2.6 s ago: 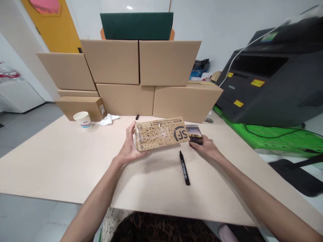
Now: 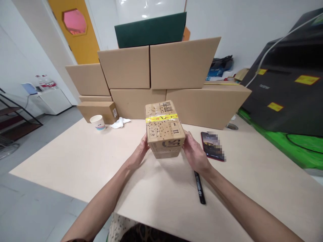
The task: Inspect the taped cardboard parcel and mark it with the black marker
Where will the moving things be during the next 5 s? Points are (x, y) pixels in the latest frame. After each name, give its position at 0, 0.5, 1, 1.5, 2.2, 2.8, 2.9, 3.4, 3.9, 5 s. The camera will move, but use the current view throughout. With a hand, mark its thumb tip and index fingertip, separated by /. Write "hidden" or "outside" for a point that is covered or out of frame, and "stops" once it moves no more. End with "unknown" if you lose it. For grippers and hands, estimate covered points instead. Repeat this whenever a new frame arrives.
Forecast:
cardboard parcel with yellow tape: (165, 129) (164, 138) (165, 130) (164, 130) (159, 131) (161, 138) (161, 137) (158, 137) (161, 127) (175, 132)
left hand: (142, 138)/(154, 130) (141, 140)/(151, 129) (152, 151)/(150, 129) (149, 140)/(154, 130) (137, 133)/(150, 130) (140, 134)/(152, 135) (141, 134)/(152, 134) (141, 133)/(151, 132) (143, 135)/(156, 144) (160, 155)/(147, 129)
right hand: (188, 134)/(175, 128) (190, 135)/(178, 127) (187, 139)/(181, 127) (183, 134)/(177, 128) (170, 153)/(165, 135) (173, 151)/(182, 129) (180, 139)/(187, 126) (182, 137)/(178, 129) (194, 135)/(190, 122) (198, 121)/(191, 122)

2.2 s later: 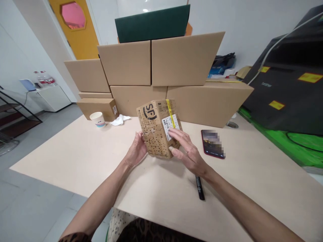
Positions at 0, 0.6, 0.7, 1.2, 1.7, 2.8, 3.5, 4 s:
cardboard parcel with yellow tape: (159, 128) (161, 135) (161, 134) (159, 134) (162, 124) (175, 130) (171, 133) (170, 132)
left hand: (137, 130)/(151, 128) (140, 132)/(152, 132) (141, 132)/(152, 131) (141, 130)/(151, 129) (144, 132)/(156, 141) (160, 152)/(147, 126) (155, 149)/(146, 123) (154, 148)/(148, 124)
right hand: (171, 150)/(166, 133) (173, 148)/(183, 127) (180, 137)/(187, 123) (183, 134)/(178, 126) (195, 132)/(190, 119) (199, 118)/(191, 119) (197, 120)/(193, 124) (200, 119)/(194, 121)

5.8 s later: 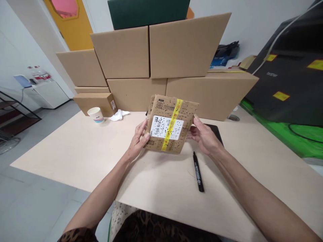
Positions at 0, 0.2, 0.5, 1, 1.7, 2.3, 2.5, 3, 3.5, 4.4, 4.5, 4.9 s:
cardboard parcel with yellow tape: (170, 125) (167, 123) (165, 124) (165, 123) (164, 126) (162, 132) (164, 133) (162, 135) (165, 137) stops
black marker: (198, 172) (198, 172) (198, 172) (198, 172) (198, 172) (198, 172) (198, 172) (198, 172) (198, 173) (213, 136) (206, 133) (200, 132)
left hand: (149, 135)/(148, 120) (147, 133)/(147, 119) (147, 130)/(152, 124) (151, 139)/(148, 123) (147, 135)/(149, 121) (149, 131)/(148, 124) (150, 132)/(150, 124) (138, 125)/(136, 120) (146, 130)/(141, 119) (148, 131)/(141, 120) stops
right hand: (192, 115)/(182, 121) (189, 116)/(182, 125) (187, 118)/(182, 125) (188, 119)/(182, 122) (192, 116)/(186, 117) (192, 117)/(189, 117) (191, 118)/(188, 117) (189, 128)/(184, 130) (205, 172)/(188, 167) (191, 135)/(192, 136) (186, 134)/(184, 135) (180, 133)/(183, 139)

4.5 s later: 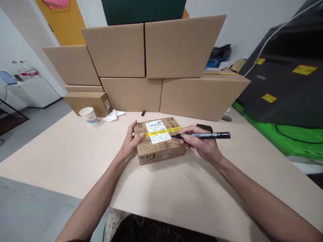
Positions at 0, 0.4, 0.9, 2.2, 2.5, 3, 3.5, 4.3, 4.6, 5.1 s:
black marker: (202, 136) (196, 135) (193, 133) (178, 135) (175, 137) (184, 138) (184, 138) (197, 137) (195, 136) (186, 137)
right hand: (182, 136)/(180, 137) (176, 135)/(179, 141) (171, 134)/(178, 141) (159, 137)/(165, 143) (157, 140)/(164, 146) (165, 141)/(172, 148) (166, 139)/(172, 147) (176, 137)/(181, 144) (174, 136)/(180, 143) (167, 138)/(175, 145)

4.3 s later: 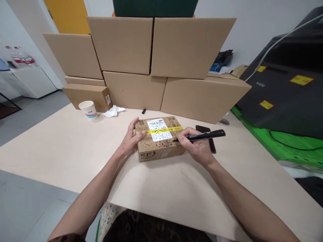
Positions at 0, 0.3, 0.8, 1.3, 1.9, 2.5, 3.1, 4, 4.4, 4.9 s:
black marker: (200, 136) (198, 136) (189, 136) (200, 138) (211, 136) (222, 148) (205, 162) (179, 144) (181, 138) (174, 134)
left hand: (145, 131)/(138, 119) (145, 131)/(138, 119) (145, 131)/(138, 119) (145, 131)/(138, 119) (145, 130)/(138, 118) (145, 130)/(136, 118) (140, 124)/(138, 121) stops
right hand: (178, 135)/(182, 143) (176, 135)/(181, 142) (169, 136)/(176, 143) (179, 138)/(186, 145) (186, 135)/(190, 142) (202, 140)/(202, 142) (196, 156)/(191, 152) (159, 144)/(163, 150) (159, 138)/(163, 145) (156, 137)/(161, 143)

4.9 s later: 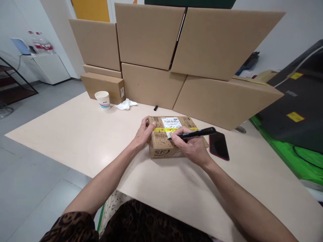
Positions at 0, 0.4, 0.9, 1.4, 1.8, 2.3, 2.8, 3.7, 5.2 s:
cardboard parcel with yellow tape: (172, 136) (173, 137) (173, 137) (173, 137) (175, 136) (176, 137) (178, 136) (180, 136) (178, 138)
smartphone with red edges: (219, 145) (219, 145) (219, 145) (219, 145) (219, 145) (219, 145) (219, 145) (219, 145) (220, 139)
black marker: hidden hidden (210, 123) (217, 120) hidden hidden hidden (227, 172) (226, 184)
left hand: (155, 122)/(152, 117) (156, 121)/(152, 117) (156, 121)/(152, 117) (156, 121)/(152, 117) (156, 121)/(152, 117) (156, 121)/(152, 117) (155, 120)/(151, 117) (156, 120)/(152, 118) (145, 113)/(138, 105)
right hand: (172, 134)/(176, 141) (178, 131)/(183, 138) (176, 128)/(180, 134) (178, 127)/(182, 133) (181, 128)/(186, 135) (187, 127)/(190, 134) (191, 128)/(194, 136) (211, 166)/(198, 160) (213, 136)/(222, 139)

